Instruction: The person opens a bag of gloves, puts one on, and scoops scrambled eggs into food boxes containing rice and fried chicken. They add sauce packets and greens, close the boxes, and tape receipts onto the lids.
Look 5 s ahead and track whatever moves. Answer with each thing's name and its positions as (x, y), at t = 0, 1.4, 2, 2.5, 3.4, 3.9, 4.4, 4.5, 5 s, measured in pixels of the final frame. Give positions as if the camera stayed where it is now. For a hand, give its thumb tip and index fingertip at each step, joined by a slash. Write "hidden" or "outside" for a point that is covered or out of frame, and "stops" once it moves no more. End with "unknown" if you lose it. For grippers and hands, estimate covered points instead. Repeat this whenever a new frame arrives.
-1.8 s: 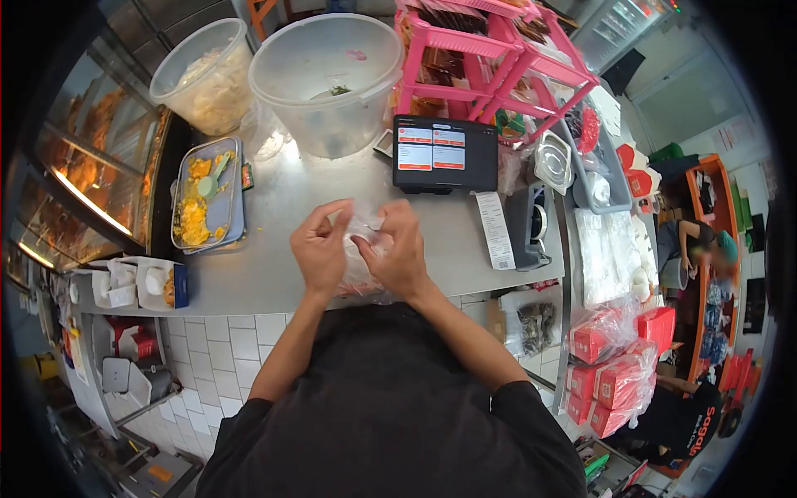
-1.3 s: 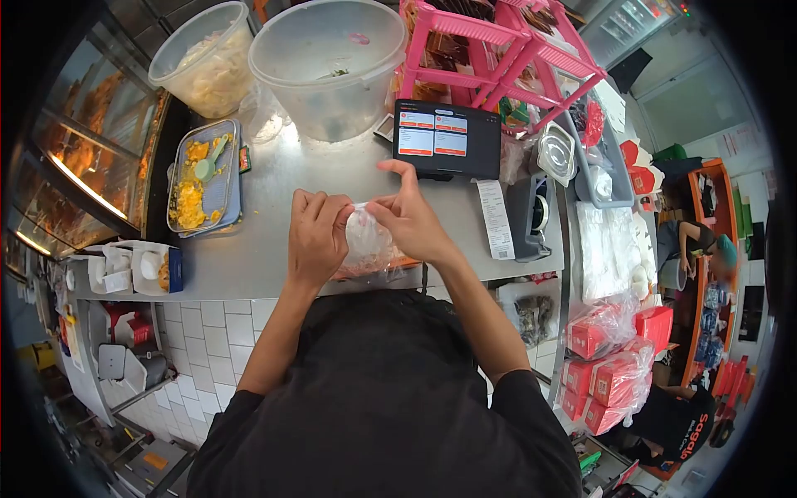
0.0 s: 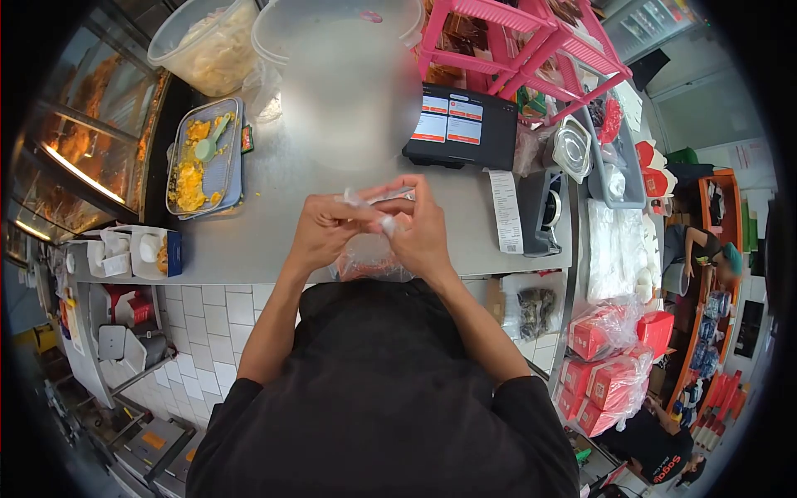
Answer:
orange food box in clear plastic bag: (369, 255) (374, 236) (376, 229) (376, 229) (376, 229) (376, 229) (382, 233) (381, 232) (431, 244)
white paper receipt: (506, 212) (506, 212) (504, 211) (508, 234) (472, 270) (380, 233) (377, 241) (377, 241) (442, 258)
left hand: (371, 213)/(376, 208) (333, 200)/(335, 197) (498, 192)/(479, 175) (496, 239)/(501, 230) (473, 279)/(478, 257) (364, 231)/(373, 215) (362, 235)/(372, 208) (361, 233)/(371, 208) (429, 256)/(431, 229)
right hand: (381, 204)/(390, 185) (404, 248)/(405, 241) (576, 250)/(576, 249) (554, 244)/(543, 250) (498, 226)/(484, 216) (429, 207)/(425, 203) (423, 207)/(433, 201) (426, 204)/(432, 197) (564, 239)/(560, 242)

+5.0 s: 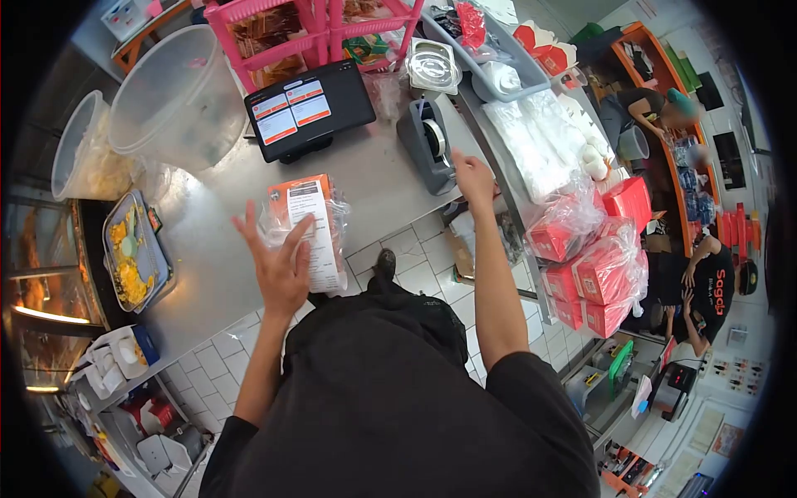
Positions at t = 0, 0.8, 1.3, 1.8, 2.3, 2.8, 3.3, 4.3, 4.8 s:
orange food box in clear plastic bag: (305, 228) (303, 230) (303, 230) (306, 227) (299, 225) (288, 237) (320, 234) (623, 114) (607, 113)
white paper receipt: (314, 235) (313, 238) (309, 238) (314, 238) (316, 239) (307, 241) (323, 237) (625, 116) (613, 117)
left hand: (302, 240)/(289, 215) (321, 262)/(301, 214) (312, 256)/(297, 215) (316, 253)/(301, 214) (317, 258)/(297, 215) (301, 254)/(285, 218) (288, 199)/(290, 210) (628, 85)/(624, 91) (605, 86)/(611, 76)
right hand: (460, 154)/(461, 159) (333, 223)/(349, 235) (429, 195)/(439, 191) (456, 186)/(448, 194) (285, 249)/(306, 237) (366, 237)/(395, 215) (483, 324)/(490, 322) (459, 371)/(451, 372) (623, 352)/(620, 354)

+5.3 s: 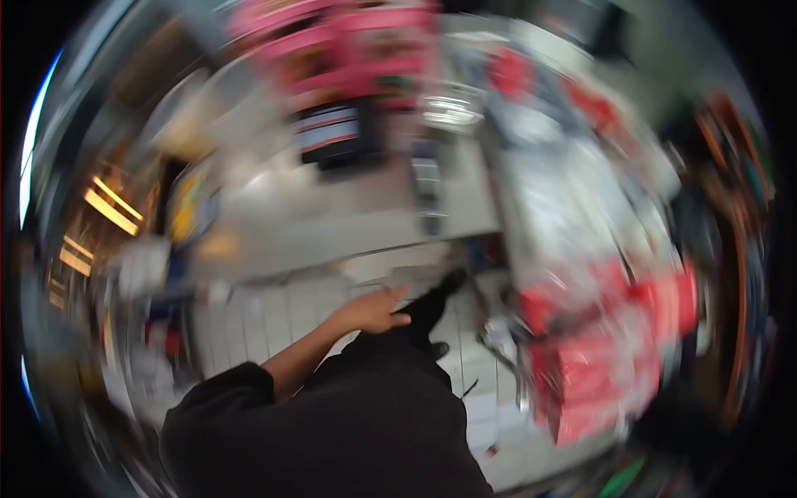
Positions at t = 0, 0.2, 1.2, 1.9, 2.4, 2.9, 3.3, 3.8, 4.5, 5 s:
orange and blue meal box with rice and chicken: hidden hidden (168, 263) (194, 253) (195, 251) (195, 251) (195, 251) (195, 251) (195, 251) (205, 253)
white paper receipt: hidden hidden (143, 245) (139, 242) (137, 256) (322, 236) (371, 225) (405, 219) (386, 188) (388, 196)
gray tape dispenser: (428, 184) (428, 184) (428, 184) (428, 184) (428, 184) (428, 184) (428, 184) (428, 184) (417, 188) (405, 187)
left hand: (409, 312)/(405, 277) (316, 341)/(306, 320) (152, 278)/(147, 276) (136, 247)/(135, 249) (131, 248)/(131, 247) (304, 252)/(313, 245) (354, 210)/(360, 192) (388, 218)/(393, 196) (378, 232)/(370, 185) (179, 257)/(182, 250)
right hand: (509, 415)/(505, 415) (484, 372)/(484, 371) (188, 264)/(196, 255) (217, 254)/(227, 247) (213, 255)/(230, 254) (303, 202)/(316, 181) (354, 232)/(375, 220) (401, 251)/(414, 261) (407, 220)/(446, 209) (200, 192)/(201, 188)

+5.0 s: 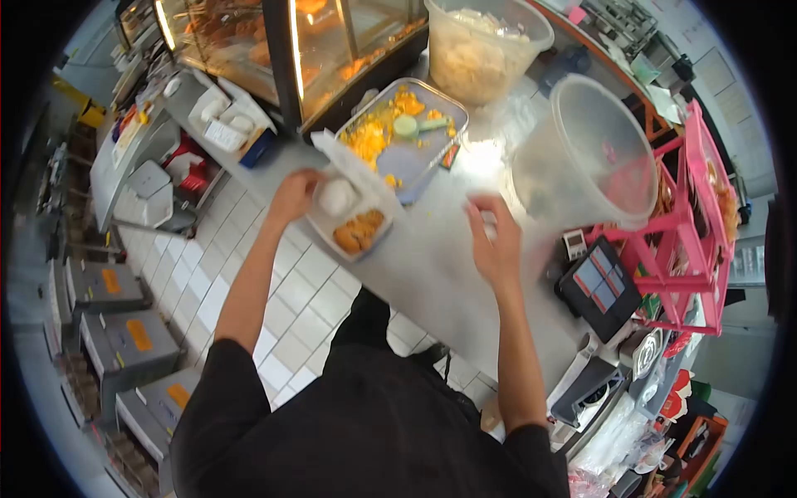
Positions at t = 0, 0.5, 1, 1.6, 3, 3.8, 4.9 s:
orange and blue meal box with rice and chicken: (350, 213) (401, 240) (404, 241) (404, 241) (404, 241) (404, 244) (414, 259)
light green scoop: (412, 126) (404, 129) (410, 130) (375, 159) (395, 166) (432, 266) (410, 129)
left hand: (311, 189)/(323, 183) (352, 219)/(365, 212) (360, 171)/(367, 186) (361, 170)/(369, 184) (366, 170)/(359, 171) (370, 224)/(375, 208) (379, 225)/(379, 217)
right hand: (473, 210)/(475, 204) (421, 132)/(421, 129) (423, 131)/(426, 130) (387, 162)/(385, 156) (393, 149)/(391, 158) (418, 273)/(423, 255) (557, 141)/(555, 132)

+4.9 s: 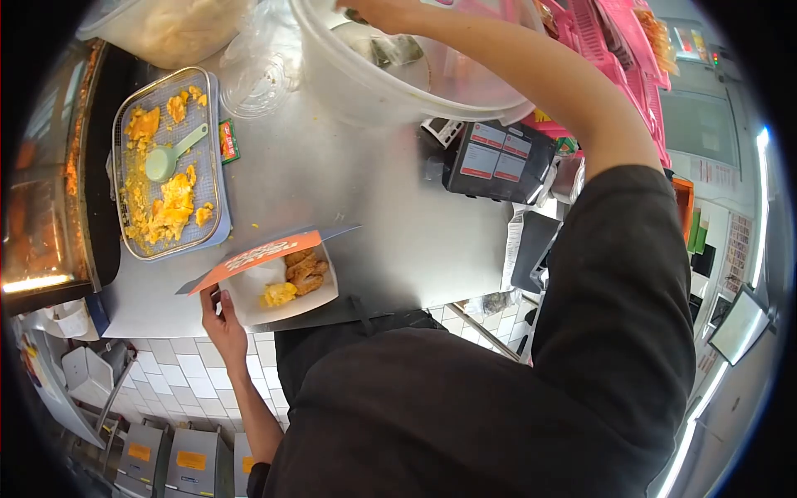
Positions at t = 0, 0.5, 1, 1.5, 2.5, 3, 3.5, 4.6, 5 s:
orange and blue meal box with rice and chicken: (279, 281) (311, 269) (339, 272) (366, 253) (368, 256) (368, 256) (381, 269) stops
small clear packet of greens: (394, 50) (497, 242) (384, 304) (368, 249) stops
brown sauce packet: hidden hidden hidden hidden (621, 69) (454, 277) hidden hidden (402, 262)
left hand: (224, 292)/(218, 278) (259, 285)/(248, 269) (289, 280)/(287, 261) (317, 273)/(307, 258) (327, 368)/(324, 368) (309, 302)/(284, 295) (349, 302)/(350, 279) (371, 320)/(354, 281) (491, 317)/(500, 303)
right hand: (351, 16)/(344, 5) (517, 303)/(509, 287) (409, 354)/(417, 344) (499, 327)/(509, 313) (626, 78)/(625, 73) (484, 276)/(479, 269) (432, 271)/(432, 249) (436, 305)/(435, 271) (570, 235)/(574, 232)

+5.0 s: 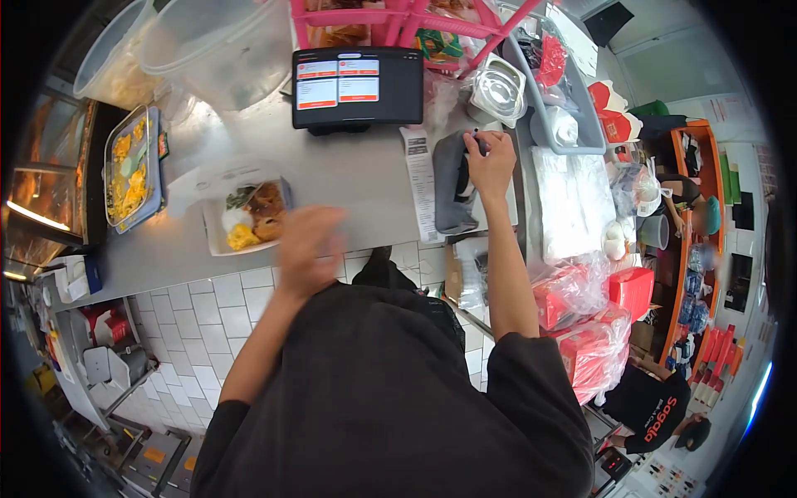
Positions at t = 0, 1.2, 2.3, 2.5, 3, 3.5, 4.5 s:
white paper receipt: (421, 182) hidden (425, 186) (431, 186) (443, 180) stops
gray tape dispenser: (455, 183) (455, 183) (455, 183) (469, 175) (481, 173) stops
purple pen: (478, 142) (453, 216) hidden hidden hidden hidden hidden
right hand: (477, 138)/(484, 133) (428, 215)/(434, 213) (484, 166)/(506, 129) (477, 213)/(503, 179) (471, 207)/(517, 190) (326, 133)/(324, 106) (283, 236)/(272, 195)

